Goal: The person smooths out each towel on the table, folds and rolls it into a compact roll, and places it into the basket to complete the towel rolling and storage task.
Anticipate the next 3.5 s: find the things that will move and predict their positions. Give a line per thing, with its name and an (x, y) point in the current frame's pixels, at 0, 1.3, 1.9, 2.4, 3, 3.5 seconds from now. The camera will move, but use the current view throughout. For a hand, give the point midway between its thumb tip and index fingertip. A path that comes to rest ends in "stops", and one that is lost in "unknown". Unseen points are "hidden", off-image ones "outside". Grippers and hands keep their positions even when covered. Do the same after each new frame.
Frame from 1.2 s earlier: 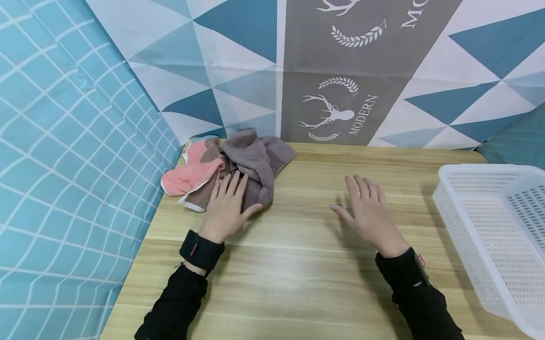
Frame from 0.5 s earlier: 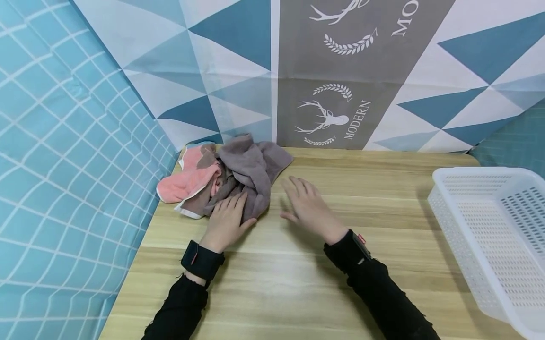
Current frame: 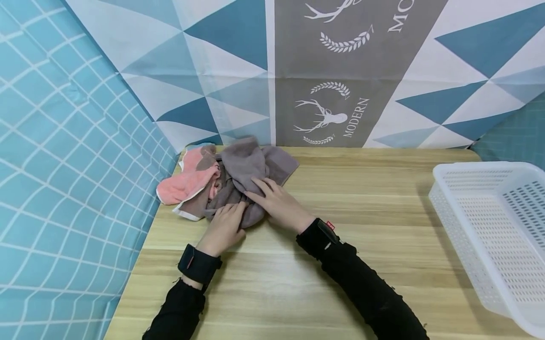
gray-purple towel: (250, 176) (262, 195) (275, 198) (274, 223) (286, 233) (284, 236)
left hand: (239, 217) (232, 223) (238, 224) (231, 226) (227, 232) (186, 216)
right hand: (252, 202) (284, 207) (251, 219) (278, 246) (316, 198) (369, 195)

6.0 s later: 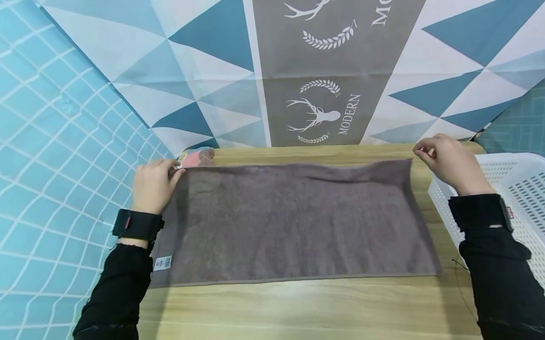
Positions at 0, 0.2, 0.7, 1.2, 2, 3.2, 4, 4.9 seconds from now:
gray-purple towel: (294, 223) (291, 219) (291, 219) (291, 219) (288, 218) (285, 229) (287, 229) (289, 209)
left hand: (173, 168) (175, 168) (154, 230) (154, 261) (152, 282) (123, 284) (125, 239) (142, 176)
right hand: (414, 153) (406, 158) (393, 210) (407, 251) (418, 263) (431, 275) (437, 268) (430, 199)

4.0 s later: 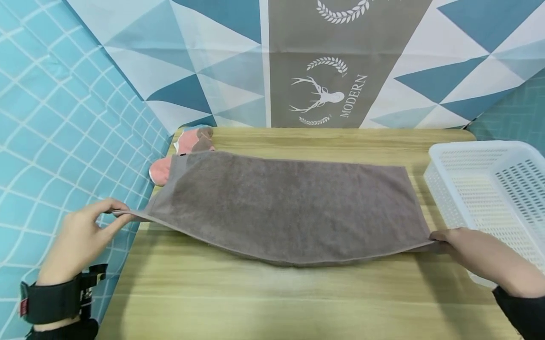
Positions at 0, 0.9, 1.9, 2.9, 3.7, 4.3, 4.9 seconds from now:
gray-purple towel: (290, 211) (291, 191) (284, 185) (289, 184) (290, 185) (293, 185) (306, 186)
left hand: (123, 216) (140, 152) (160, 143) (195, 207) (147, 194) (150, 190) (202, 192)
right hand: (434, 248) (430, 183) (383, 155) (363, 203) (373, 205) (253, 192) (203, 173)

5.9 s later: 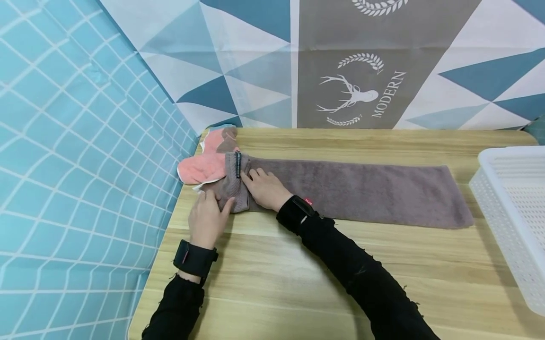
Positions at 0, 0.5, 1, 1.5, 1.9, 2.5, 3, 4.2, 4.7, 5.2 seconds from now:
gray-purple towel: (336, 192) (340, 192) (346, 192) (350, 192) (352, 192) (346, 191) (350, 191) (353, 191) (345, 193) (352, 193)
left hand: (220, 202) (222, 200) (246, 200) (265, 206) (259, 204) (251, 196) (269, 201) (270, 193) (271, 195) (290, 196)
right hand: (239, 180) (240, 179) (260, 178) (258, 165) (254, 175) (261, 163) (275, 157) (285, 155) (277, 154) (291, 155)

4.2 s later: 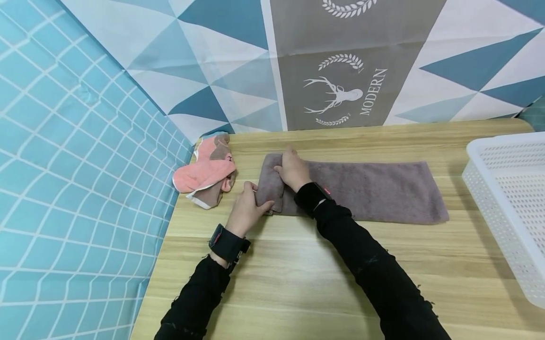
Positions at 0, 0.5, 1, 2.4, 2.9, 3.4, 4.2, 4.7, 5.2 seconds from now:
gray-purple towel: (345, 190) (337, 192) (344, 193) (338, 188) (342, 185) (343, 185) (316, 188) (309, 194) (314, 196)
left hand: (260, 196) (261, 199) (279, 198) (279, 197) (296, 193) (305, 201) (277, 189) (286, 192) (303, 194)
right hand: (275, 158) (265, 158) (279, 158) (277, 169) (291, 165) (283, 164) (287, 157) (294, 160) (297, 162)

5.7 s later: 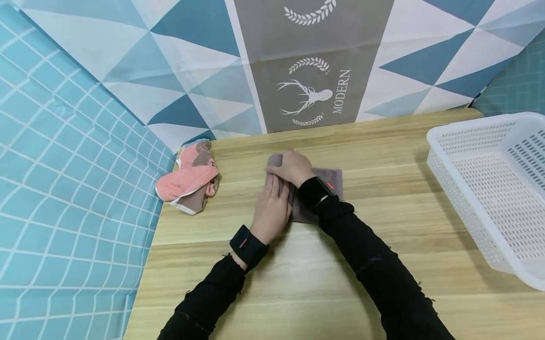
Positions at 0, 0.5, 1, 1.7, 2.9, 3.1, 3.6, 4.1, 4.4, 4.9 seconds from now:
gray-purple towel: (295, 192) (296, 191) (288, 188) (297, 185) (300, 175) (303, 177) (308, 184) (306, 186) (308, 187) hidden
left hand: (283, 191) (290, 191) (271, 184) (285, 184) (304, 185) (304, 187) (302, 189) (294, 195) (295, 197) unknown
right hand: (269, 166) (273, 165) (279, 154) (291, 161) (300, 165) (304, 165) (312, 170) (314, 170) (309, 172) unknown

